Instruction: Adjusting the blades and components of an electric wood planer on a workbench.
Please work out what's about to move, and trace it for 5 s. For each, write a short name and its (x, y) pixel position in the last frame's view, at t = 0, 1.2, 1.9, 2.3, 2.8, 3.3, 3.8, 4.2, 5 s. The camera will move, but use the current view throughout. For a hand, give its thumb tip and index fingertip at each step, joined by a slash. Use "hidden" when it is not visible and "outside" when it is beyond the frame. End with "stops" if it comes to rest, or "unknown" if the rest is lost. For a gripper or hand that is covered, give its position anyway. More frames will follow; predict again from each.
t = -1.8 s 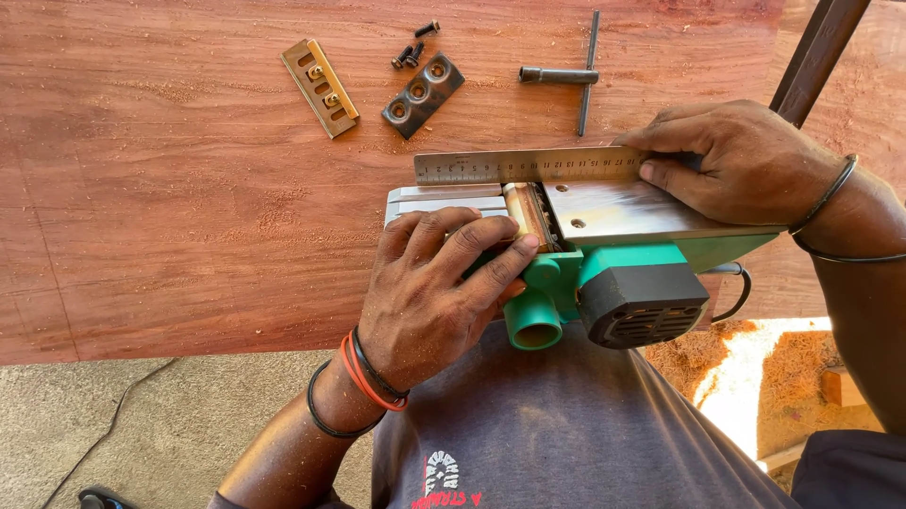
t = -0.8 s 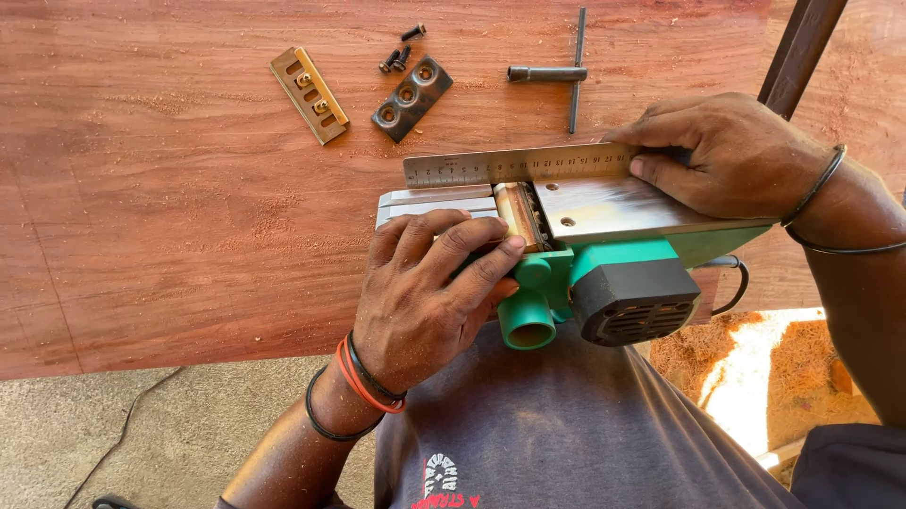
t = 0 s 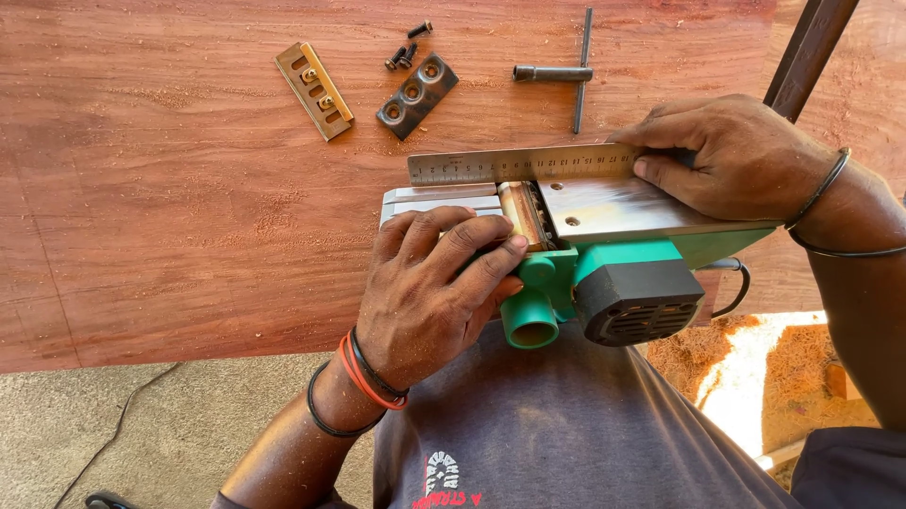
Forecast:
steel ruler: (528, 164) (544, 161) (541, 206) stops
right hand: (643, 170)/(628, 154) (669, 170)/(648, 138) (675, 211)/(644, 174) stops

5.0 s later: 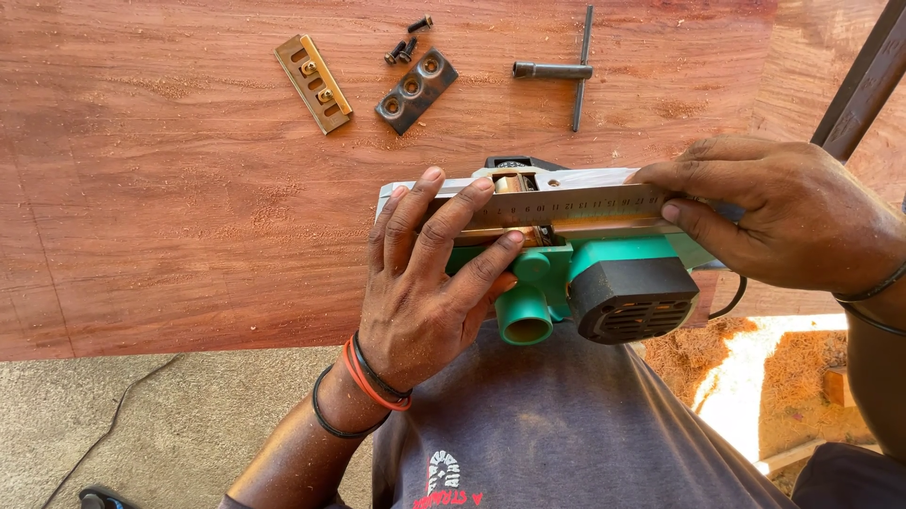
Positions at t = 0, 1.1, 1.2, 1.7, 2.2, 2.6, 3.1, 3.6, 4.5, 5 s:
left hand: (509, 283)/(520, 232) (510, 285)/(522, 237) (510, 282)/(523, 236) (515, 278)/(501, 230) (523, 282)/(521, 236) stops

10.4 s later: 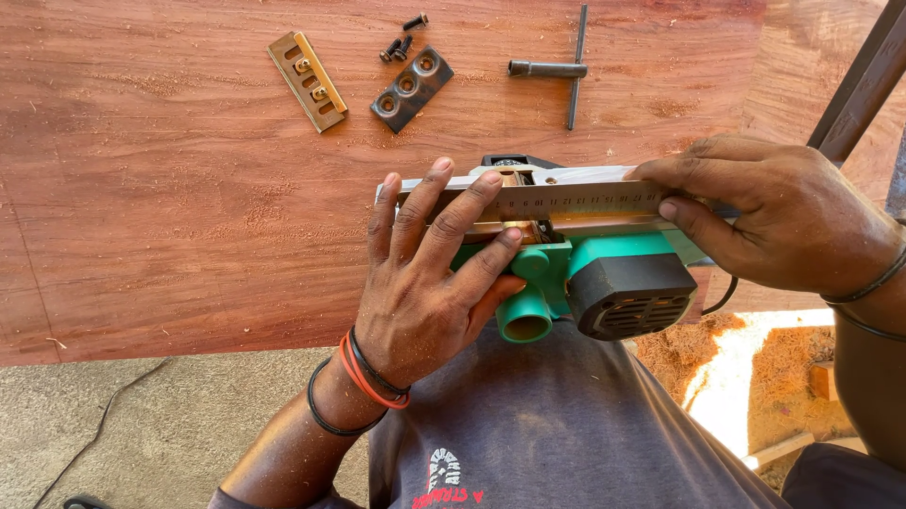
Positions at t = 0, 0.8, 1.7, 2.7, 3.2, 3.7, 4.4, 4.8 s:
steel ruler: (535, 202) (537, 202) (535, 202) (538, 156) stops
right hand: (670, 211)/(645, 174) (670, 212)/(644, 177) (668, 212)/(641, 175) (651, 168)/(640, 139) (652, 168)/(638, 141) (654, 169)/(640, 142) stops

